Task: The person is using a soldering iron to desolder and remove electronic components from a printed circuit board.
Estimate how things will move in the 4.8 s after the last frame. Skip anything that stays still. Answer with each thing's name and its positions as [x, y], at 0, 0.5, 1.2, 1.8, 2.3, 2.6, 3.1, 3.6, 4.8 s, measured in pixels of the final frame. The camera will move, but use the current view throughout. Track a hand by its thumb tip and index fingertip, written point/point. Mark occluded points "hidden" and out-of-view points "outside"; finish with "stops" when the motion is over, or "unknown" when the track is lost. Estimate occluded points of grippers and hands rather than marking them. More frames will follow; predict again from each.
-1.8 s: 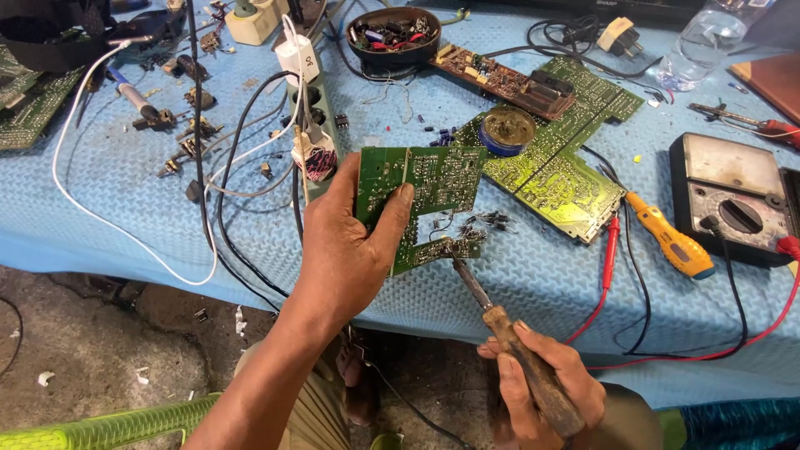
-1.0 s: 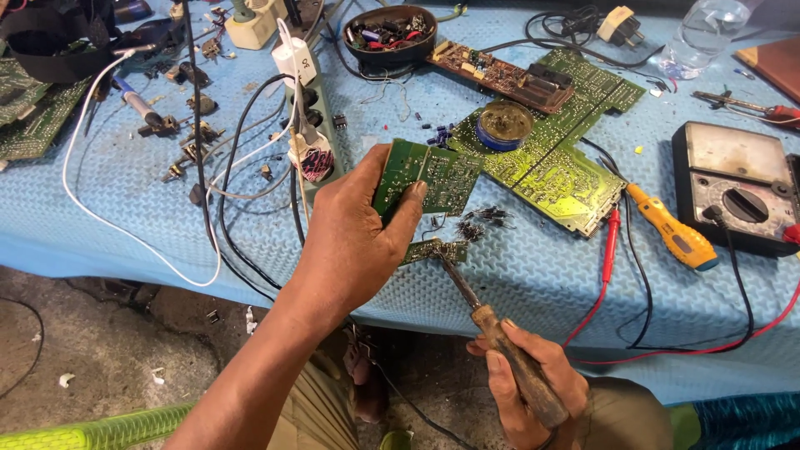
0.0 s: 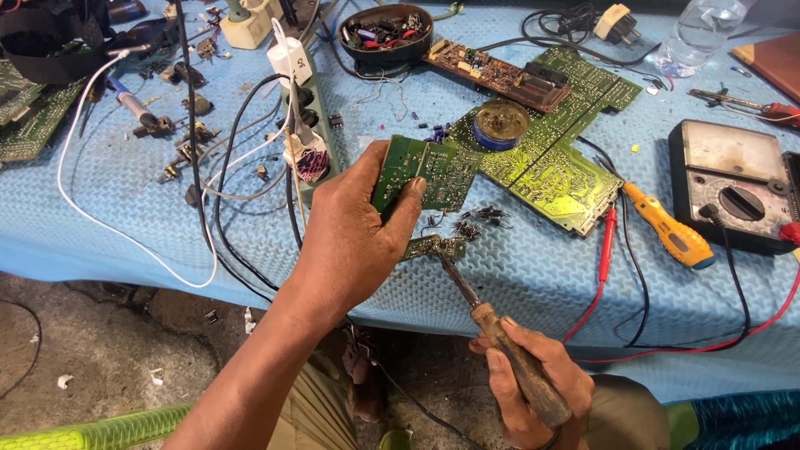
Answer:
notched green and brown circuit board: [416, 196] [416, 196] [414, 196] [402, 205] [395, 207] [395, 207] [384, 211] [384, 207] [394, 214]
left hand: [420, 190]/[392, 138] [420, 188]/[400, 142] [417, 186]/[407, 157] [400, 201]/[393, 164] [391, 204]/[384, 167] [389, 199]/[383, 174] [371, 195]/[366, 171] [364, 196]/[358, 173] [375, 216]/[369, 199]
right hand: [497, 358]/[507, 324] [497, 357]/[507, 326] [495, 354]/[506, 323] [494, 357]/[507, 325] [493, 357]/[506, 324] [490, 356]/[506, 335] [485, 339]/[482, 358] [503, 345]/[514, 318] [494, 334]/[507, 313]

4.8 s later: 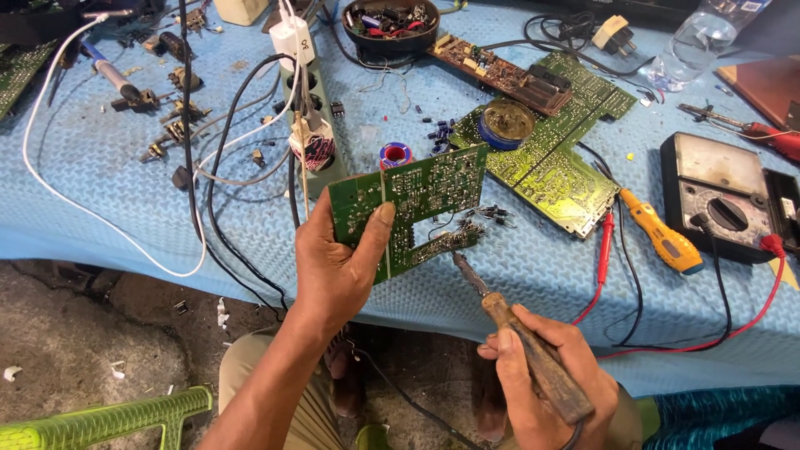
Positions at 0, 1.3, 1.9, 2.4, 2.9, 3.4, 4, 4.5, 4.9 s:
notched green and brown circuit board: [406, 211] [427, 197] [382, 206] [348, 205] [375, 262] [460, 355] [441, 361] [433, 368] [433, 372]
wooden-handled soldering iron: [515, 331] [537, 335] [565, 362] [575, 372] [609, 370] [625, 370] [642, 370] stops
left hand: [388, 213]/[381, 194] [404, 211]/[397, 172] [328, 211]/[320, 178] [306, 248]/[289, 205] [341, 309]/[338, 270] [408, 430]/[445, 440] [424, 438]/[434, 442] [427, 434]/[395, 432] [419, 432]/[410, 435]
right hand: [504, 336]/[515, 315] [530, 355]/[540, 320] unknown

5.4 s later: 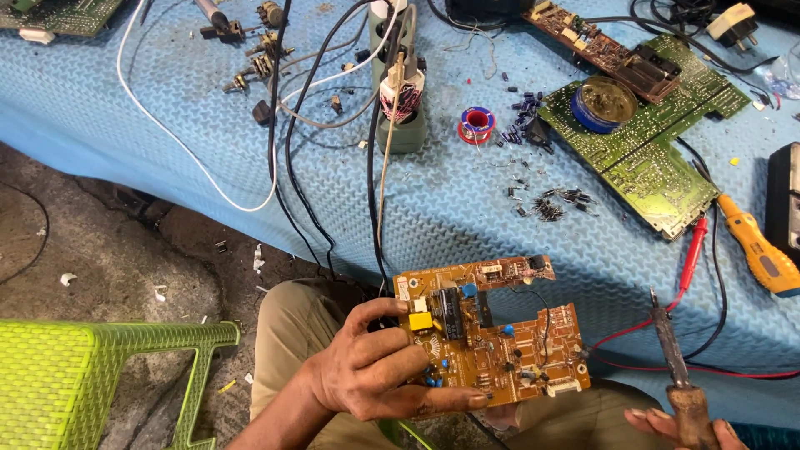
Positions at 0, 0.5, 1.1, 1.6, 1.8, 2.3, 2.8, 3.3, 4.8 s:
notched green and brown circuit board: [490, 336] [485, 334] [479, 331] [485, 325] [492, 336] [490, 342] [503, 338] [501, 329] [492, 214]
wooden-handled soldering iron: [686, 390] [676, 394] [676, 395] [679, 398] [680, 400] [627, 369] [634, 365] [661, 350] [625, 299]
left hand: [463, 384]/[474, 401] [448, 380]/[472, 397] [440, 378]/[459, 383] [426, 366]/[443, 356] [428, 376]/[451, 362] [435, 380]/[453, 365] [445, 335]/[481, 325] [468, 307]/[469, 251] [488, 161]/[489, 154]

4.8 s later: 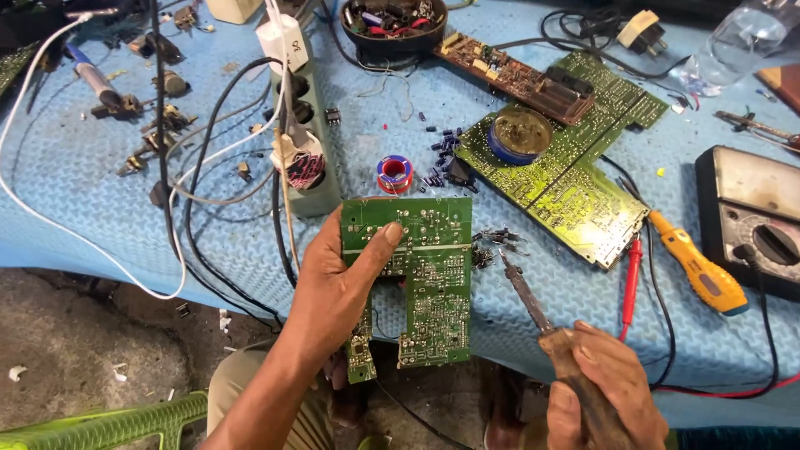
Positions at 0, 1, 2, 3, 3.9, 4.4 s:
wooden-handled soldering iron: [564, 352] [555, 341] [537, 341] stops
left hand: [391, 230]/[397, 216] [399, 218]/[395, 192] [408, 226]/[396, 203] stops
right hand: [565, 393]/[580, 359] [561, 373]/[572, 346] [540, 368]/[553, 347] [534, 367]/[552, 348] [537, 371]/[556, 349] [538, 371]/[555, 348]

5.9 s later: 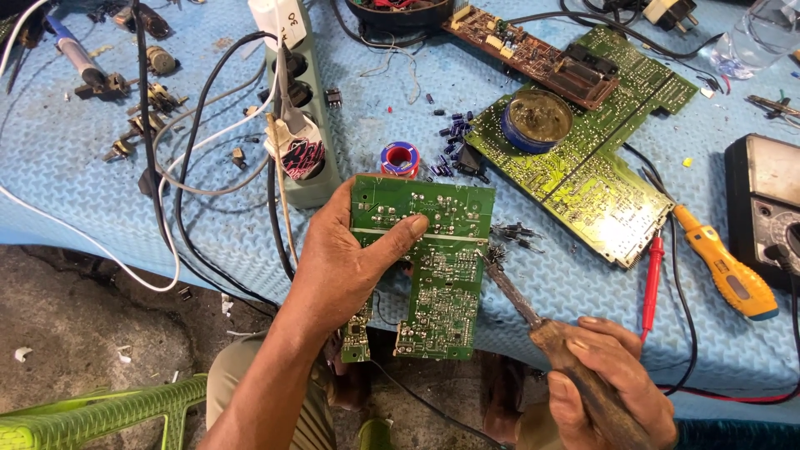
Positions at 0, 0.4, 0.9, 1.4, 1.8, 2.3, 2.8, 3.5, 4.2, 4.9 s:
wooden-handled soldering iron: [560, 349] [559, 349] [559, 349] [558, 352] [562, 354] [563, 355] [562, 354] [586, 359] [568, 362] [553, 356]
right hand: [558, 374]/[576, 353] [556, 373]/[578, 352] [557, 376]/[576, 353] [551, 376]/[573, 358] [556, 374]/[575, 358] [558, 378]/[577, 360] [557, 375]/[578, 355] [567, 360]/[582, 336] [560, 389]/[582, 366] [539, 378]/[561, 354]

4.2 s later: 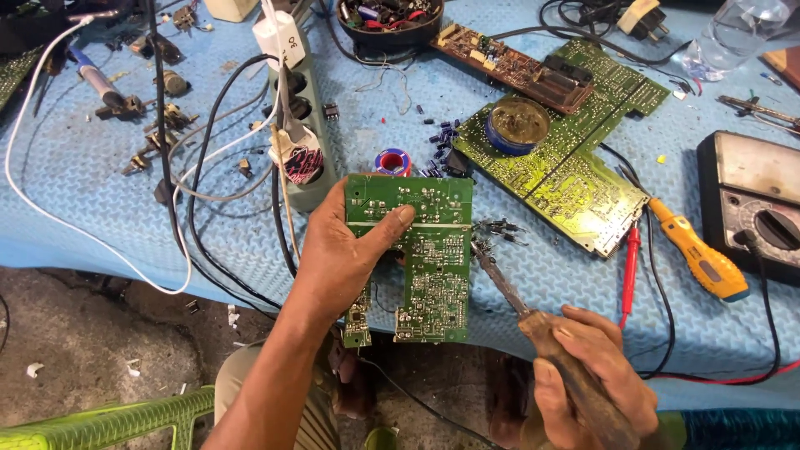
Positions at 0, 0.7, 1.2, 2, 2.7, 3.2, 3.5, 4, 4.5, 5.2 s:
right hand: [543, 368]/[562, 345] [524, 359]/[544, 335] [526, 359]/[547, 336] [527, 362]/[548, 338] [531, 362]/[553, 339] [524, 360]/[544, 340] [523, 366]/[543, 341] [528, 365]/[548, 341] [530, 363]/[548, 339] [538, 327]/[553, 306]

